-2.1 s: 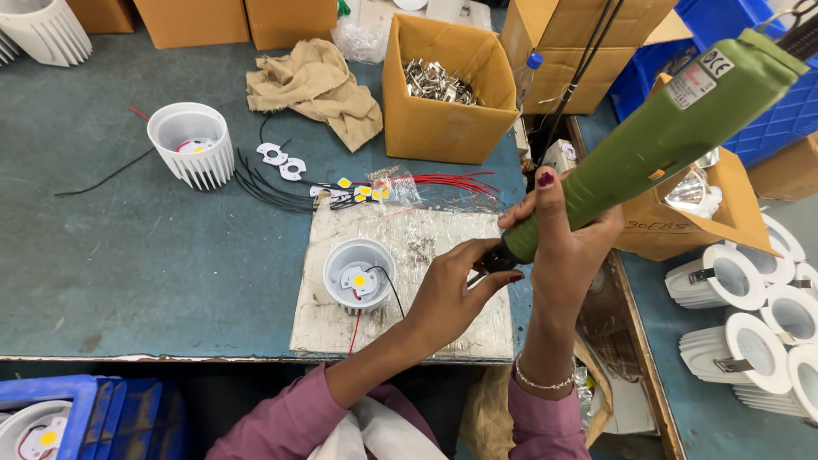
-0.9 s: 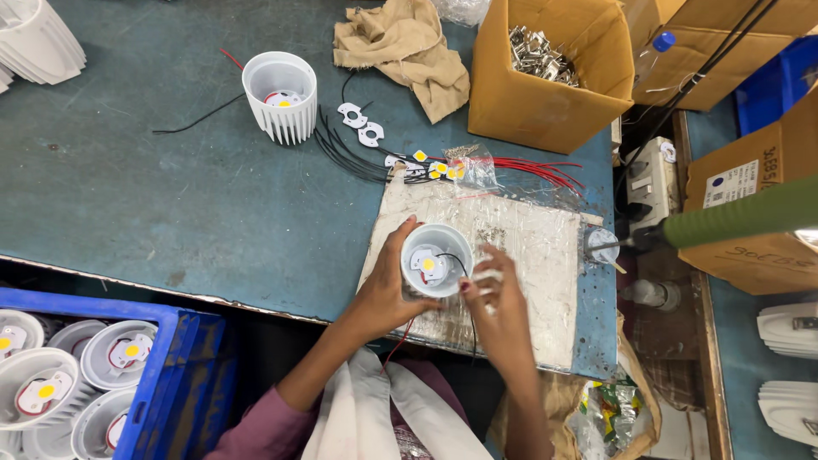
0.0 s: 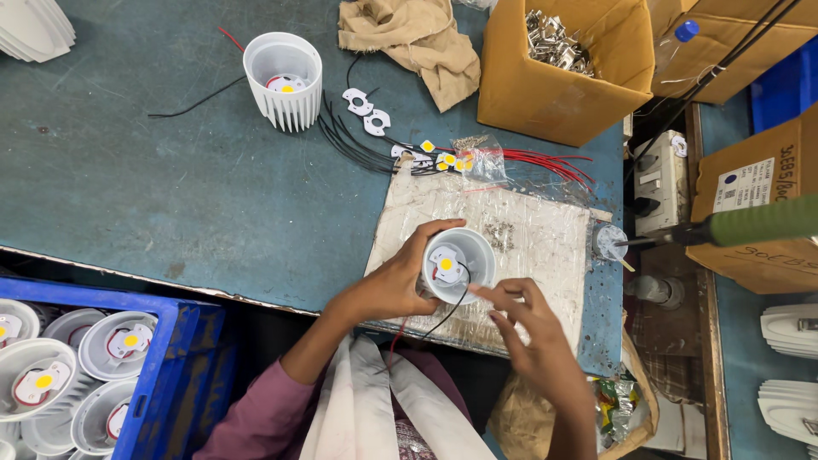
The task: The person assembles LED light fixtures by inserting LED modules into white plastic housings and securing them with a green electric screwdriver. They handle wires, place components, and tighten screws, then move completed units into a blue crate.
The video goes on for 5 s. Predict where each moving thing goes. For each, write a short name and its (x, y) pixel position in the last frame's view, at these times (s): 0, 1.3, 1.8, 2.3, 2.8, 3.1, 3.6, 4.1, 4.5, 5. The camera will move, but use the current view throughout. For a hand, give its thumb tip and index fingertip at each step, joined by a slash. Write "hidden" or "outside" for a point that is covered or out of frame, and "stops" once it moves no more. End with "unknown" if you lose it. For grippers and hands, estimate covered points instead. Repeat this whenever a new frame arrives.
white ribbed housing with wired LED module: (458, 266) (498, 273) (498, 272) (497, 271) (469, 264) (476, 258) (482, 258) (480, 273) (470, 300) (476, 280)
left hand: (443, 309)/(456, 223) (465, 301)/(495, 231) (463, 301)/(496, 232) (467, 301)/(502, 231) (431, 274)/(430, 269) (434, 260)/(433, 244) (450, 229)/(453, 230) (457, 229)/(461, 228) (444, 246)/(448, 247) (443, 242)/(448, 243)
right hand: (489, 320)/(475, 288) (485, 291)/(484, 284) (480, 285)/(478, 280) (478, 276)/(479, 275) (477, 259)/(479, 254) (491, 243)/(492, 237) (496, 244)/(493, 234) (492, 255)/(495, 243) (483, 279)/(481, 270) (482, 271)/(481, 260)

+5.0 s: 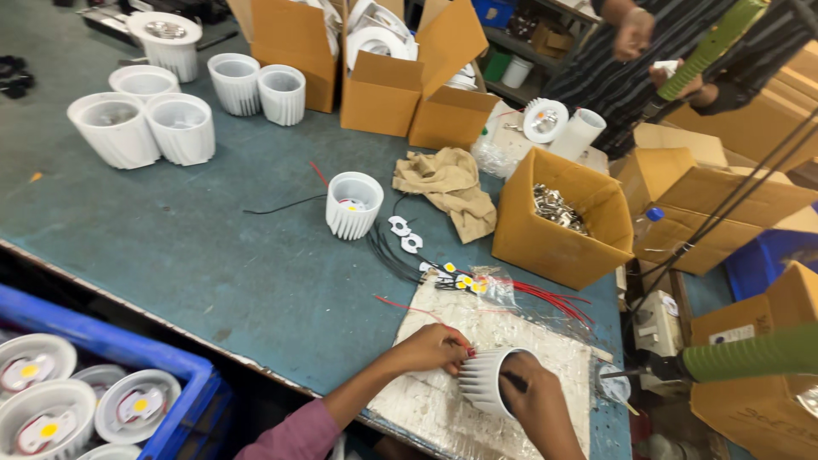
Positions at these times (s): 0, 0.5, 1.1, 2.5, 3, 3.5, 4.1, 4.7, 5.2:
white ribbed housing with wired LED module: (495, 381) (502, 381) (516, 387) (485, 399) (484, 400) (482, 404) (481, 411) (490, 405) (491, 404)
left hand: (466, 351)/(470, 354) (468, 359)/(477, 350) (470, 349)/(468, 348) (475, 401)/(486, 357) (472, 386)/(475, 365) (469, 390)/(466, 382) (476, 401)/(470, 388) (472, 393)/(476, 380) (480, 388)/(485, 373)
right hand: (500, 378)/(499, 367) (505, 377)/(507, 370) (527, 387)/(537, 383) (454, 425)/(517, 375) (449, 423)/(511, 377) (447, 426)/(508, 380) (446, 429)/(512, 386) (450, 424)/(526, 385) (456, 424)/(527, 385)

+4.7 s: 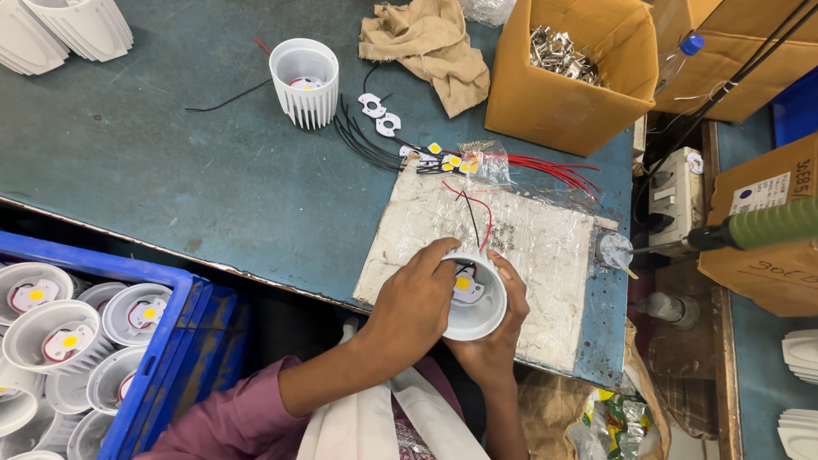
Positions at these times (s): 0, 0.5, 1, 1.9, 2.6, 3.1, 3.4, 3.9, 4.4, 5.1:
white ribbed housing with wired LED module: (467, 296) (468, 294) (451, 298) (448, 295) (452, 301) stops
left hand: (446, 286)/(452, 272) (455, 280)/(462, 264) (425, 288)/(430, 277) (438, 285)/(441, 276) (434, 297)/(438, 289) (434, 305)/(439, 292) (439, 310)/(445, 295) (438, 306)/(448, 290) (447, 301)/(452, 287) (442, 303)/(454, 278)
right hand: (428, 316)/(505, 273) (434, 315)/(505, 273) (425, 318)/(482, 275) (418, 323)/(476, 268) (424, 332)/(474, 270) stops

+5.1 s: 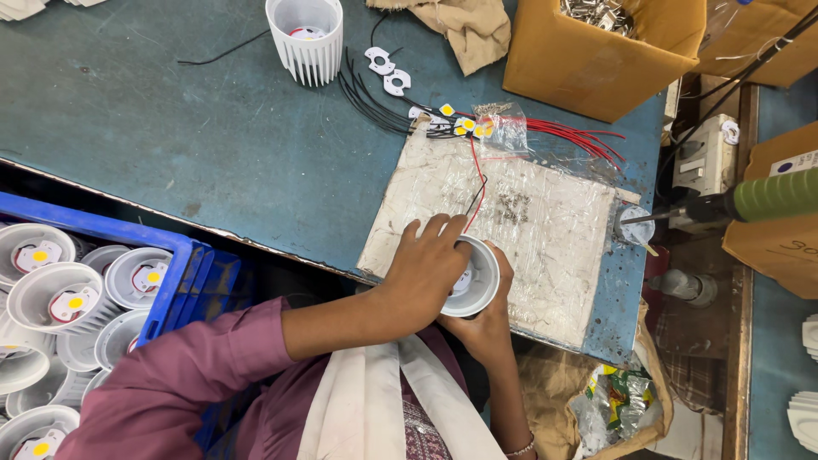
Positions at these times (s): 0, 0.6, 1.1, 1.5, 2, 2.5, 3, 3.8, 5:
green electric screwdriver: (776, 195) (776, 195) (776, 195) (776, 195) (716, 286) (410, 151) (418, 122) (468, 165) (448, 122)

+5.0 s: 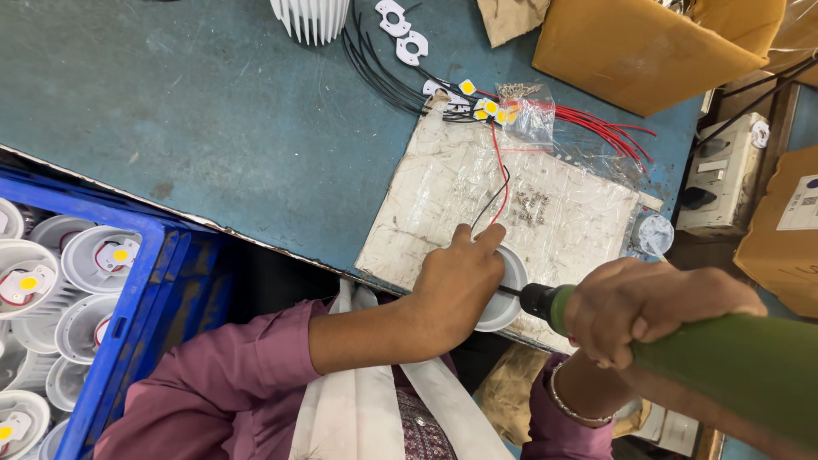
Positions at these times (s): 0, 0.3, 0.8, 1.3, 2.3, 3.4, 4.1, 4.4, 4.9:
green electric screwdriver: (703, 358) (765, 381) outside outside outside outside (789, 384) (782, 375) (787, 352)
white ribbed housing with wired LED module: (487, 287) (486, 282) (487, 295) (485, 288) (475, 299) (479, 268) (455, 271) stops
left hand: (467, 286)/(475, 276) (468, 281)/(477, 270) (465, 340)/(470, 243) (480, 339)/(464, 243) (452, 334)/(485, 252) (472, 313)/(467, 211) (401, 301)/(490, 228) (447, 259)/(450, 245) (438, 269)/(445, 265)
right hand: (728, 386)/(653, 328) outside/(656, 308) outside/(740, 315) outside/(756, 312) outside/(788, 387) outside outside/(769, 307) outside/(751, 297) outside/(691, 273)

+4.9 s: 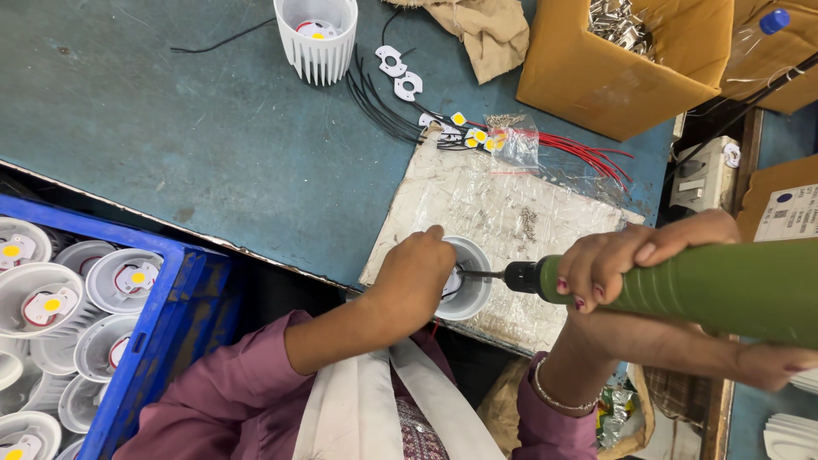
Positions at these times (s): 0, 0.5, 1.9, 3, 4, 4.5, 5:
green electric screwdriver: (690, 284) (681, 262) (661, 279) (607, 283) (755, 341) (814, 286) (814, 286)
white ribbed housing with wired LED module: (454, 277) (458, 273) (460, 280) (461, 279) (453, 275) (466, 310) (478, 340)
left hand: (433, 273)/(440, 269) (437, 278)/(443, 268) (444, 279)/(447, 273) (450, 276)/(448, 272) (449, 324)/(448, 233) (470, 348)/(451, 251) (477, 380)/(460, 278)
right hand: (806, 392)/(648, 255) (817, 370)/(648, 261) (791, 401)/(625, 270) (697, 364)/(604, 294) outside (465, 321)/(467, 299) (452, 312)/(459, 280)

